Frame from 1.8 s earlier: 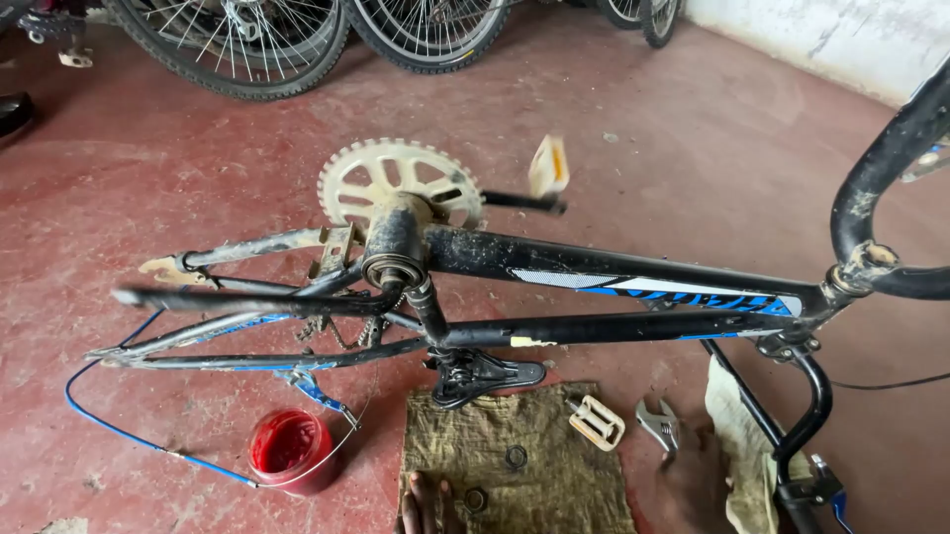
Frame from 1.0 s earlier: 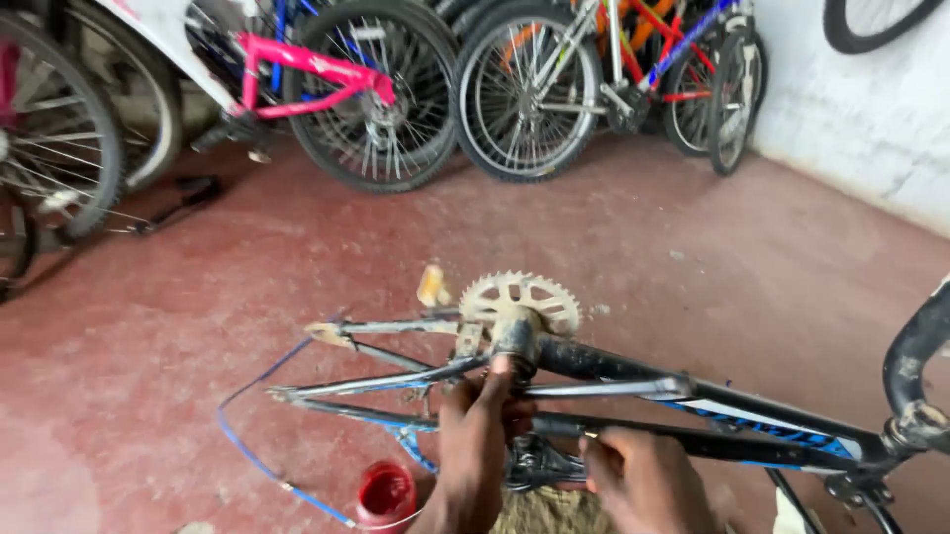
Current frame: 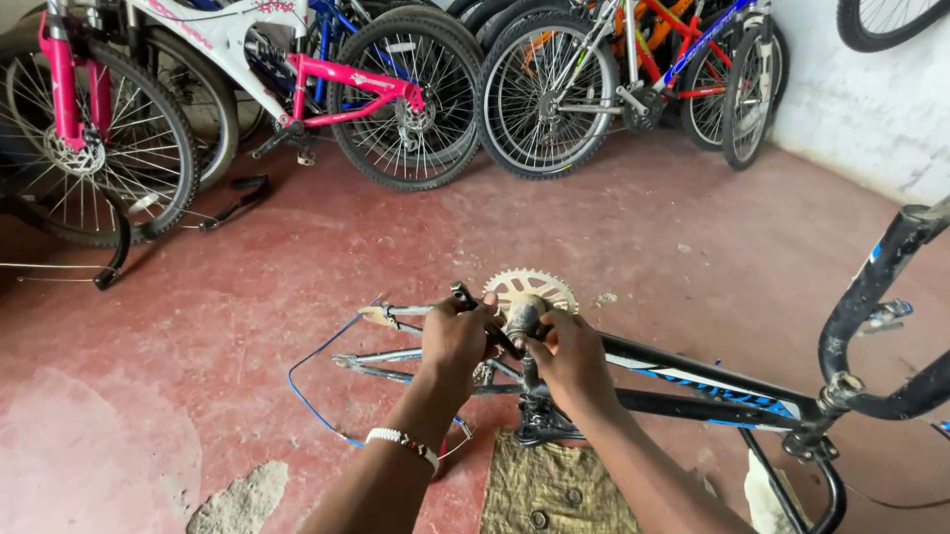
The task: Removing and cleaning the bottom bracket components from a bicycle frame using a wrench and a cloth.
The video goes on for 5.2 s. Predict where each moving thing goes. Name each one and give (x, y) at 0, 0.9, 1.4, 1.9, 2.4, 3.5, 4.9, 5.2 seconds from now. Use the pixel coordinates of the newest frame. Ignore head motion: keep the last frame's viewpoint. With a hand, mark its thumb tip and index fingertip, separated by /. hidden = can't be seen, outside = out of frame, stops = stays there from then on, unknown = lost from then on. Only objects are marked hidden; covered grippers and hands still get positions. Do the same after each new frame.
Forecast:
left hand: (494, 293)/(486, 308) (469, 309)/(479, 332) (467, 312)/(481, 336) (441, 306)/(461, 329) (431, 313)/(456, 334) (435, 316)/(457, 334) (425, 339)/(442, 351) (420, 346)/(436, 349)
right hand: (528, 342)/(543, 321) (507, 349)/(533, 333) (507, 346)/(532, 333) (544, 365)/(541, 372) (541, 350)/(509, 360) (517, 349)/(517, 376) (524, 347)/(530, 368) (528, 358)/(513, 371)

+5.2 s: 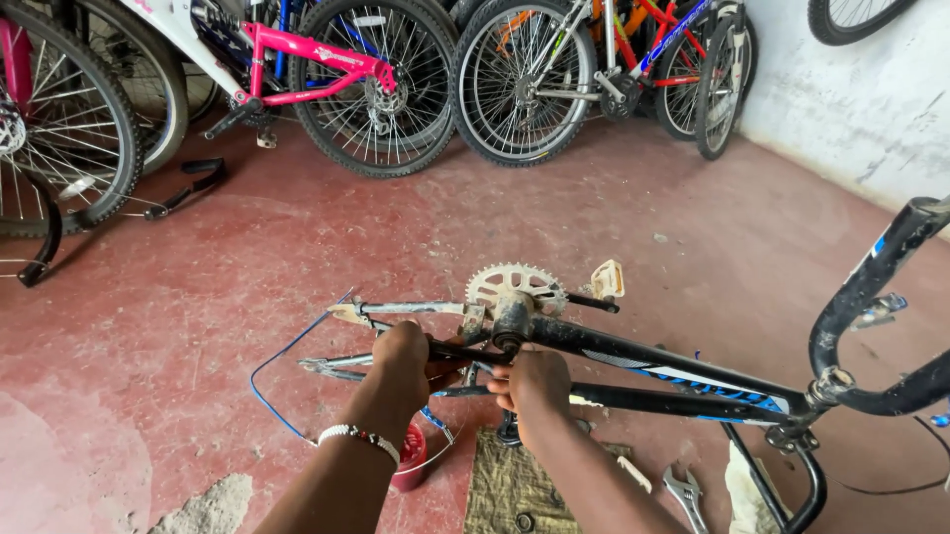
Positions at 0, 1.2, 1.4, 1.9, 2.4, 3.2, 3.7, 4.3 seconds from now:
left hand: (410, 333)/(427, 335) (424, 331)/(434, 337) (433, 328)/(437, 337) (429, 328)/(439, 335) (437, 331)/(440, 340) (419, 339)/(434, 342) (422, 337)/(436, 339) (428, 338)/(444, 346)
right hand: (524, 343)/(508, 357) (509, 349)/(517, 351) (503, 350)/(498, 360) (499, 344)/(509, 367) (528, 347)/(501, 363) (507, 379)/(507, 372) (503, 368)/(500, 359) (524, 354)/(515, 359)

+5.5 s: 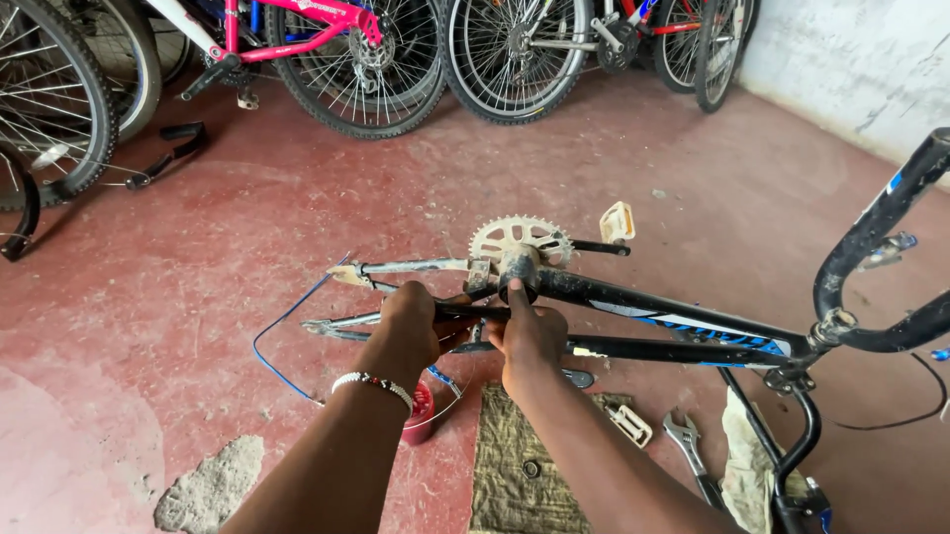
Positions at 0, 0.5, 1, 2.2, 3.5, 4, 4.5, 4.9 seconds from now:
left hand: (420, 299)/(433, 299) (477, 300)/(480, 307) (490, 301)/(480, 316) (490, 292)/(490, 306) (487, 288)/(493, 288) (492, 280)/(490, 290) stops
right hand: (518, 285)/(519, 306) (520, 288)/(506, 306) (540, 295)/(526, 321) (520, 327)/(509, 332) (513, 341)/(513, 342) (534, 323)/(547, 303) (513, 330)/(530, 313) (511, 339)/(530, 319)

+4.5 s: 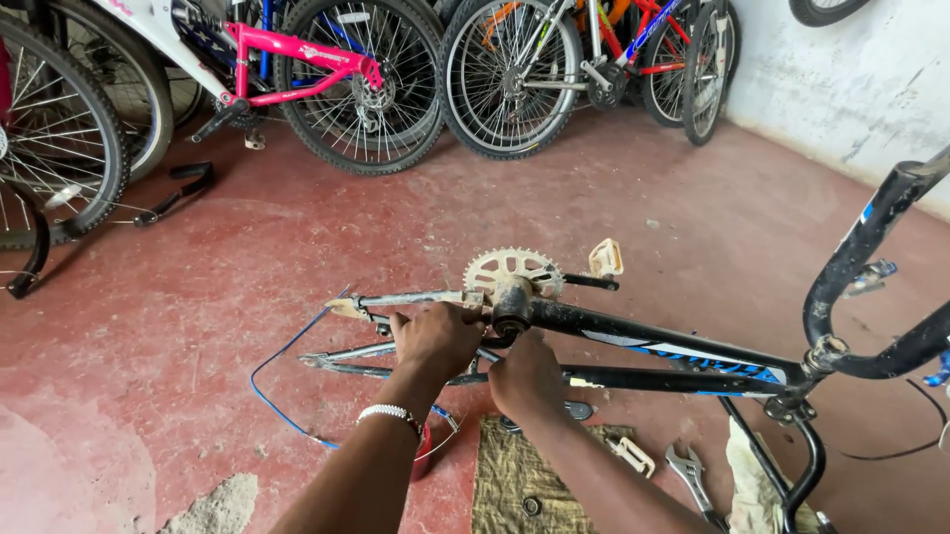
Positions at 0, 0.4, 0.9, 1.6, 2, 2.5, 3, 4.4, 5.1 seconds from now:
right hand: (504, 361)/(521, 344) (502, 370)/(521, 350) (516, 371)/(521, 373) (504, 372)/(507, 376) (499, 388)/(504, 399) (515, 349)/(523, 354) (501, 351)/(504, 379) (490, 390)/(502, 364) (512, 377)/(523, 362)

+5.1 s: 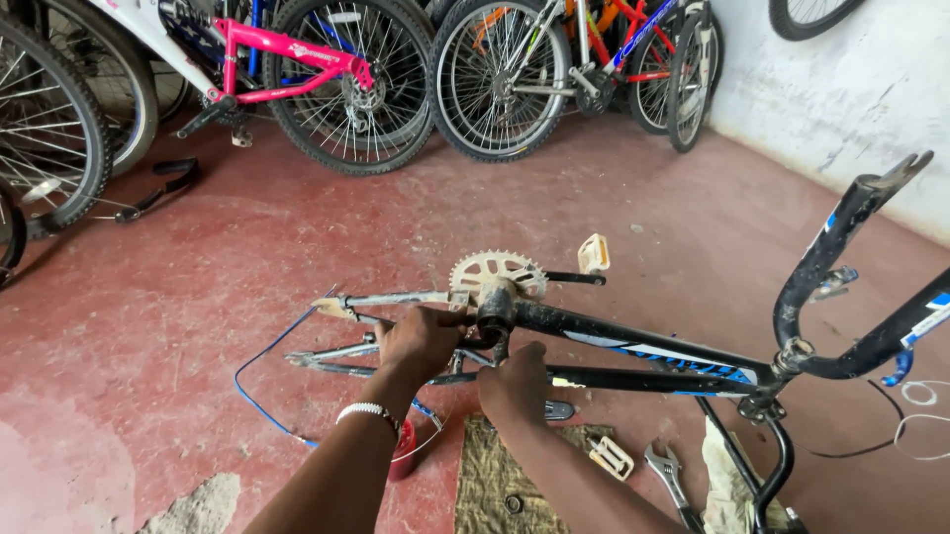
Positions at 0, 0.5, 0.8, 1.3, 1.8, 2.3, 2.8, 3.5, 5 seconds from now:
right hand: (498, 373)/(509, 359) (503, 355)/(524, 334) (477, 376)/(497, 394) (488, 380)/(489, 385) (480, 370)/(499, 365) (500, 339)/(479, 357) (528, 335)/(478, 350) (504, 311)/(485, 335) (495, 338)/(470, 338)

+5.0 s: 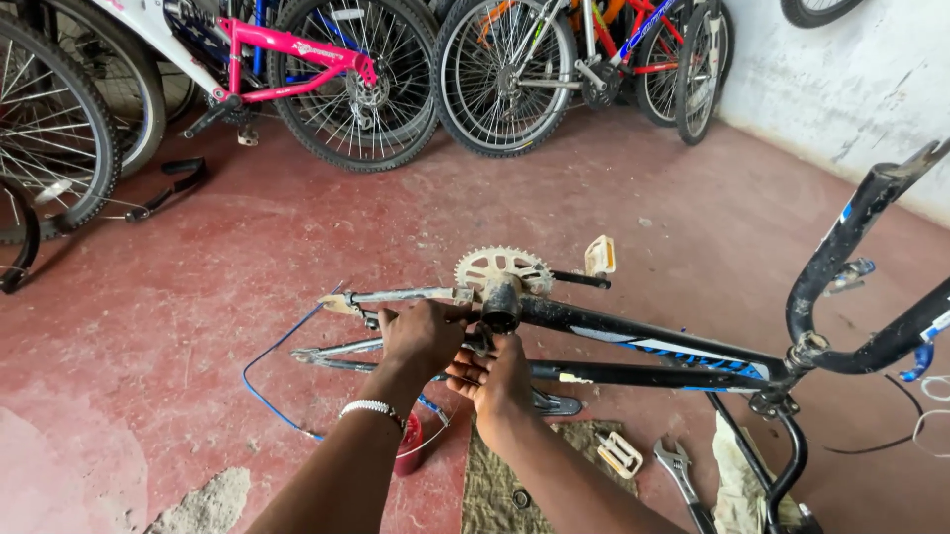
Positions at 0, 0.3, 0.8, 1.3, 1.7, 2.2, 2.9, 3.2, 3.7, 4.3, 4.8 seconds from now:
one-piece crank with chainring and pedal: (503, 277) (504, 277) (498, 270) (499, 267) (499, 273) (487, 269) (501, 271) (505, 275) (510, 269) (521, 270) (544, 266)
dark threaded bearing cone: (481, 343) (484, 348) (474, 356) hidden hidden hidden (562, 465) (562, 465) hidden hidden hidden
caged ball bearing ring: hidden hidden (495, 318) (494, 322) (496, 332) (509, 437) (509, 437) (509, 437) (509, 437) (509, 437) hidden
left hand: (464, 319)/(466, 322) (457, 329)/(471, 314) (455, 349)/(458, 342) (472, 369)/(473, 362) (470, 383)/(460, 383) (480, 393)/(484, 399) (488, 370)/(487, 372) (480, 383)/(487, 370) (487, 355)/(501, 339) (508, 350)/(506, 366) (515, 328)/(529, 360)
right hand: (496, 340)/(471, 341) (503, 334)/(488, 341) (488, 329)/(499, 332) (484, 332)/(491, 341) (489, 336)/(496, 349) (480, 342)/(497, 362) (487, 351)/(491, 363) (506, 323)/(510, 344) (539, 273)/(550, 267) (545, 271)/(548, 259) (562, 255)/(558, 245)

